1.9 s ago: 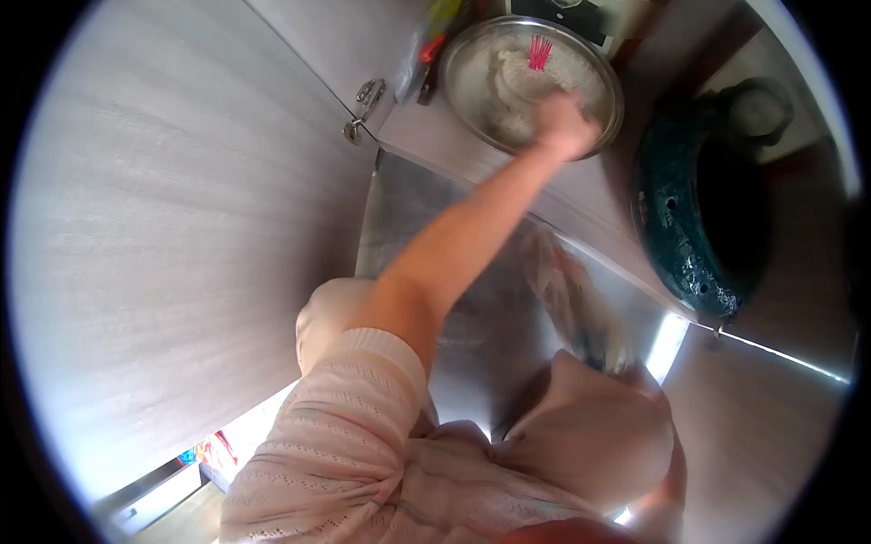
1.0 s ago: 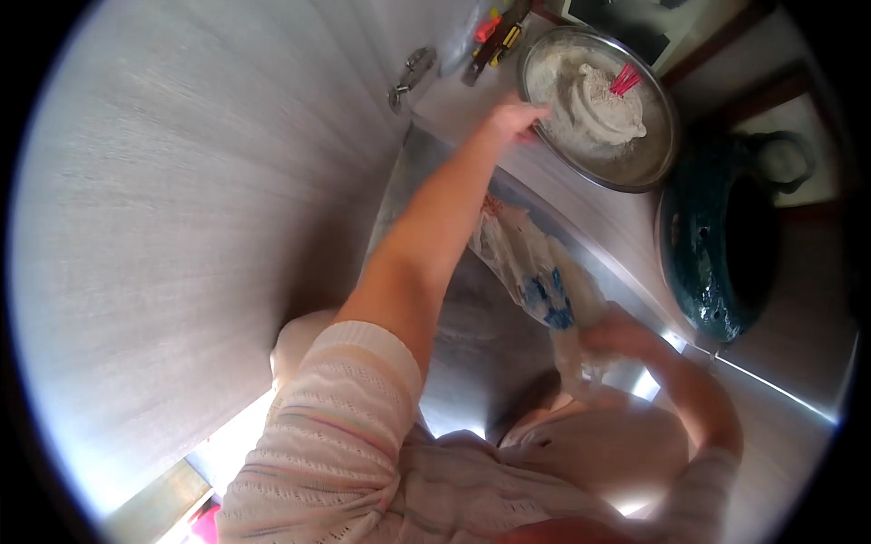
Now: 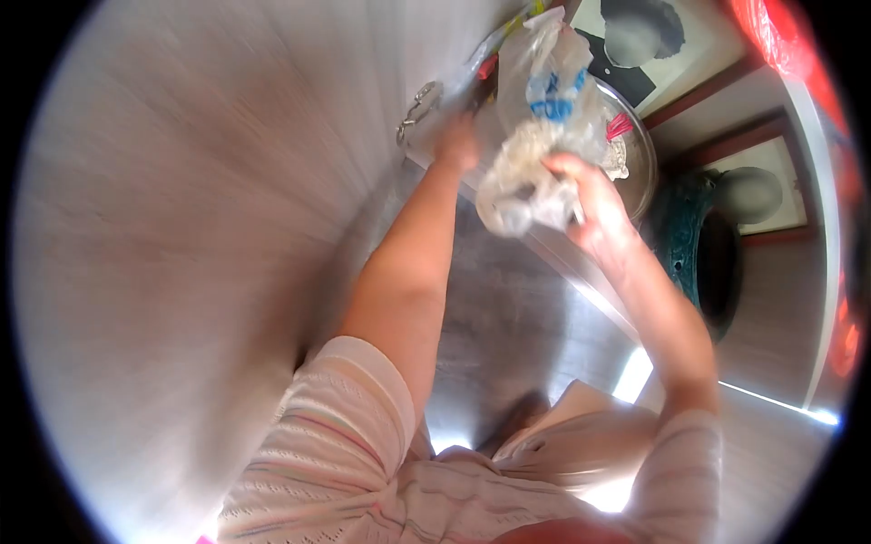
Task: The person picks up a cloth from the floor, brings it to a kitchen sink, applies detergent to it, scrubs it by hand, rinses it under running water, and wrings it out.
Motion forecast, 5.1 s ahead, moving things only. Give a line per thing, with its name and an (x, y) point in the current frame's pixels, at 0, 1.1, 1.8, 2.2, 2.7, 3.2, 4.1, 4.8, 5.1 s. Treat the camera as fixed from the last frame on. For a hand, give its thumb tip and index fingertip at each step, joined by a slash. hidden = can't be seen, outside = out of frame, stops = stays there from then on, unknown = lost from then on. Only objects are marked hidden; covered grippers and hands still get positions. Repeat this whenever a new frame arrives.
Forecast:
round metal basin holding an incense burner: (615, 150) (615, 150) (615, 150) (615, 150) (615, 150) (615, 150) (602, 156) stops
translucent plastic bag with blue print: (544, 116) (489, 40) (497, 39) (502, 41) (504, 45) (504, 50) (487, 75) stops
left hand: (472, 136)/(472, 118) (480, 152)/(475, 125) (495, 89)/(489, 82) (518, 66)/(491, 46) (499, 84)/(496, 61) (486, 96)/(494, 69) (537, 146)/(526, 114) (489, 122)/(471, 85) (484, 117)/(461, 80)
right hand: (548, 160)/(537, 154) (447, 78)/(461, 71) (463, 71)/(475, 67) (449, 105)/(453, 85) (531, 273)/(522, 256) (607, 254)/(592, 254) (612, 219)/(598, 228) (565, 247)/(552, 250) (559, 265)/(547, 265)

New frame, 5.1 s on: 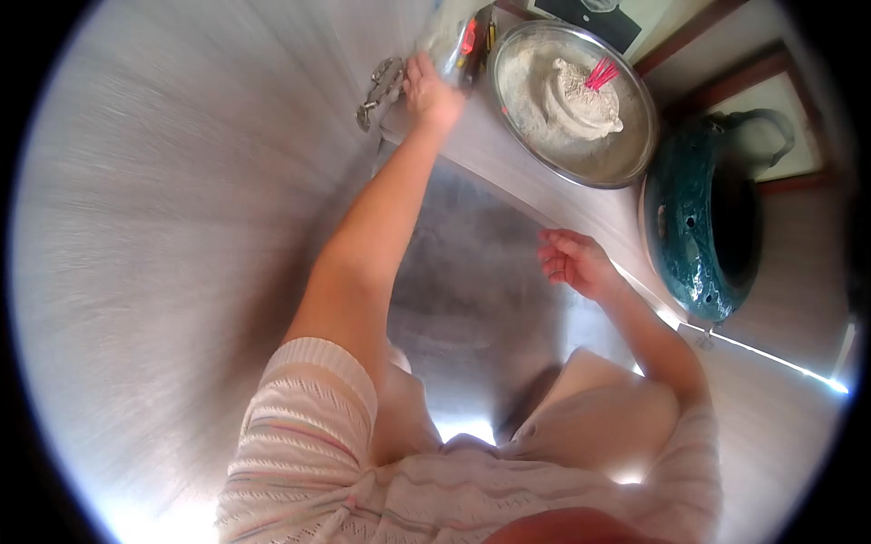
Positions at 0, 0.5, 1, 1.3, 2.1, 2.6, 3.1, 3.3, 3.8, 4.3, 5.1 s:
grey cabinet door with black handle: (163, 258) (163, 258) (163, 258) (163, 258) (73, 203) hidden outside outside hidden outside (788, 90)
grey cabinet door with black handle: (769, 428) (769, 428) (769, 428) (769, 428) (769, 428) (743, 469) (790, 445) (829, 374) hidden hidden hidden
left hand: (452, 88)/(421, 53) (474, 134)/(456, 97) (533, 261)/(527, 213) (478, 502)/(464, 452) unknown
right hand: (556, 236)/(543, 237) (620, 473)/(621, 456) (624, 514)/(625, 516) (603, 541)/(603, 537) unknown

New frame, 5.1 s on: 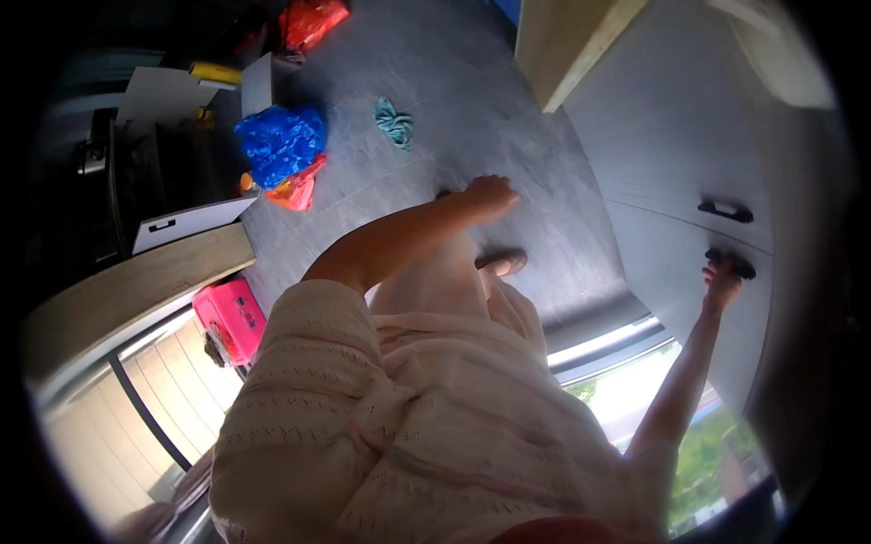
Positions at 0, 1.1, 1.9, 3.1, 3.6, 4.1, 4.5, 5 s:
grey cabinet door with black handle: (694, 299) hidden hidden (676, 285) stops
teal cleaning cloth: (393, 122) (393, 122) (393, 122) (364, 85) (321, 67) (273, 51) (310, 58) (322, 71)
left hand: (500, 206)/(511, 203) (311, 167)/(319, 159) (346, 111)/(350, 110) (358, 84)/(360, 83) (309, 64)/(313, 64) (256, 52)/(261, 57) (291, 67)/(297, 69) (301, 81)/(308, 84)
right hand: (725, 253)/(711, 262) (473, 26)/(479, 33) (328, 5)/(328, 8) outside/(343, 2) outside unknown

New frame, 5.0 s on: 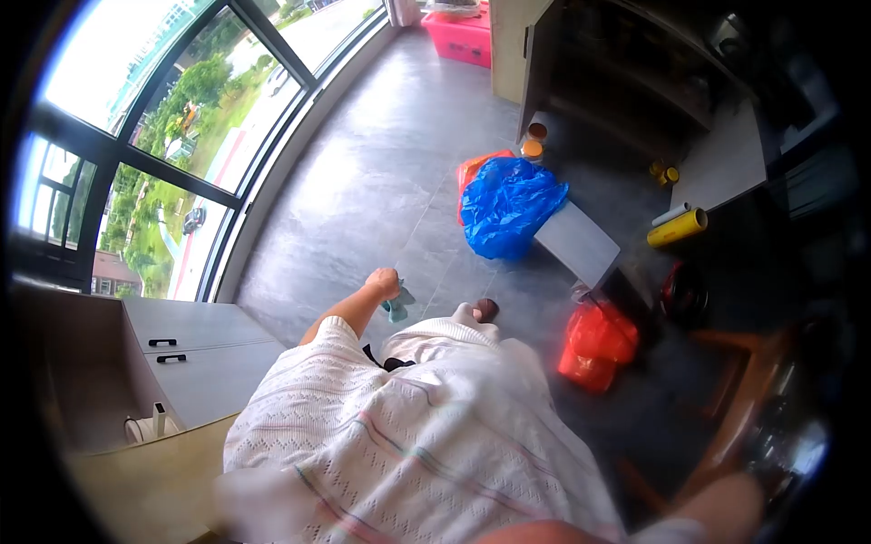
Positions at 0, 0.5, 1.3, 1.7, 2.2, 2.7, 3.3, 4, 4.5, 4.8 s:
teal cleaning cloth: (397, 303) (428, 295) (432, 285) (419, 278) (434, 263) (458, 257) (546, 246) (691, 200) (783, 195) (784, 195)
left hand: (394, 285)/(392, 285) (406, 282)/(402, 284) (418, 273)/(415, 269) (418, 262)/(415, 264) (426, 248)/(422, 249) (448, 246)/(451, 242) (541, 229)/(538, 226) (700, 176)/(697, 171) (784, 188)/(785, 189) (784, 187)/(785, 188)

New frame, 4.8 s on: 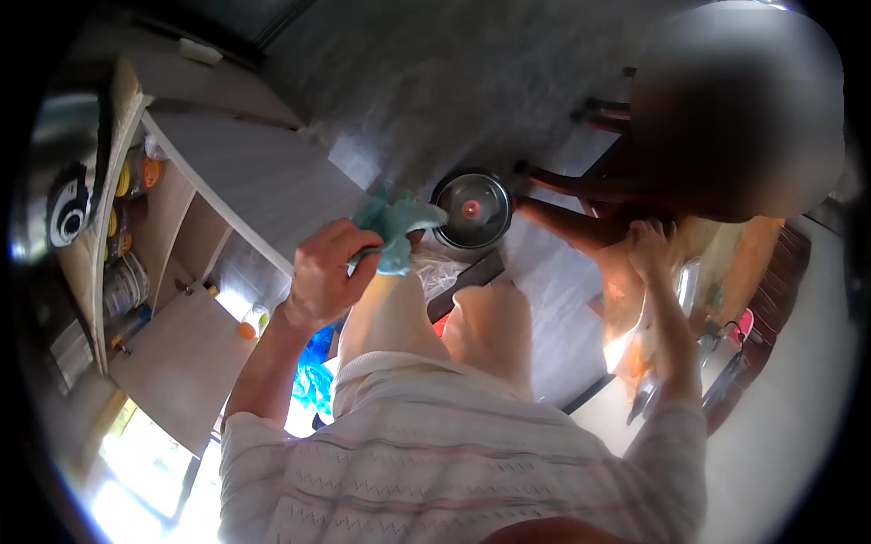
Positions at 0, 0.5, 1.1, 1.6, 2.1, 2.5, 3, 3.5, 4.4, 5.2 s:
teal cleaning cloth: (395, 224) (362, 179) (378, 96) outside hidden hidden hidden hidden hidden hidden
left hand: (371, 254)/(374, 243) (338, 185)/(338, 178) (358, 82)/(353, 86) outside unknown
right hand: (633, 231)/(635, 227) (633, 236)/(635, 237) (670, 115)/(671, 119) (644, 17)/(647, 21) outside unknown

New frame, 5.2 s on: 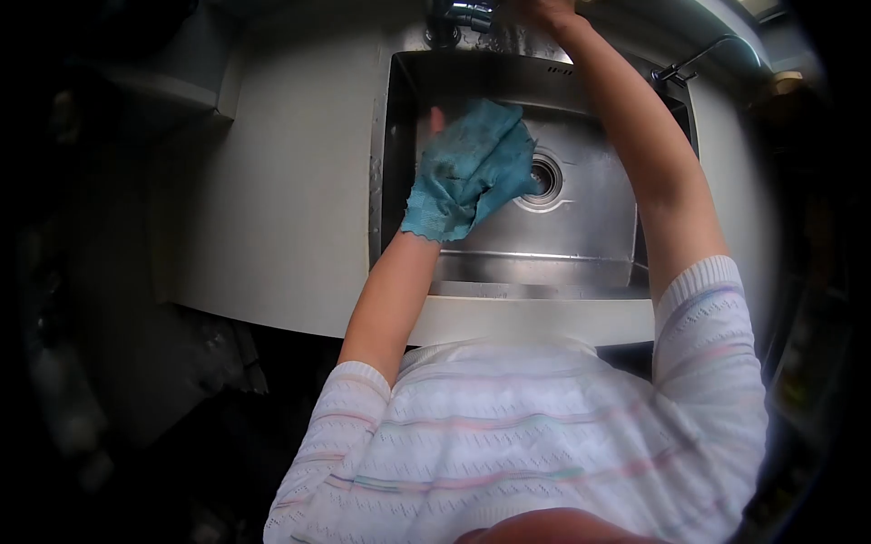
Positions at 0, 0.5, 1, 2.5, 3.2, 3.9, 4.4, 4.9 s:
teal cleaning cloth: (471, 169) (478, 196) (503, 184) (481, 186) (531, 161) (513, 173) (521, 160) (541, 156)
chrome faucet lever: (487, 14) (467, 42) (467, 42) (467, 42) (467, 42) (511, 27) (500, 50) (500, 50)
left hand: (465, 121)/(504, 117) (450, 129)/(509, 142) (493, 163)/(508, 158) (492, 168)/(503, 170) (496, 156)/(505, 146) (518, 178)/(530, 166) (478, 156)/(494, 146) (511, 136)/(515, 126)
right hand: outside (501, 132)/(500, 142) (503, 148)/(505, 156) (485, 162)/(489, 172) (582, 119)/(572, 130) (510, 30)/(510, 10) (565, 157)/(566, 155) (576, 125)/(567, 125)

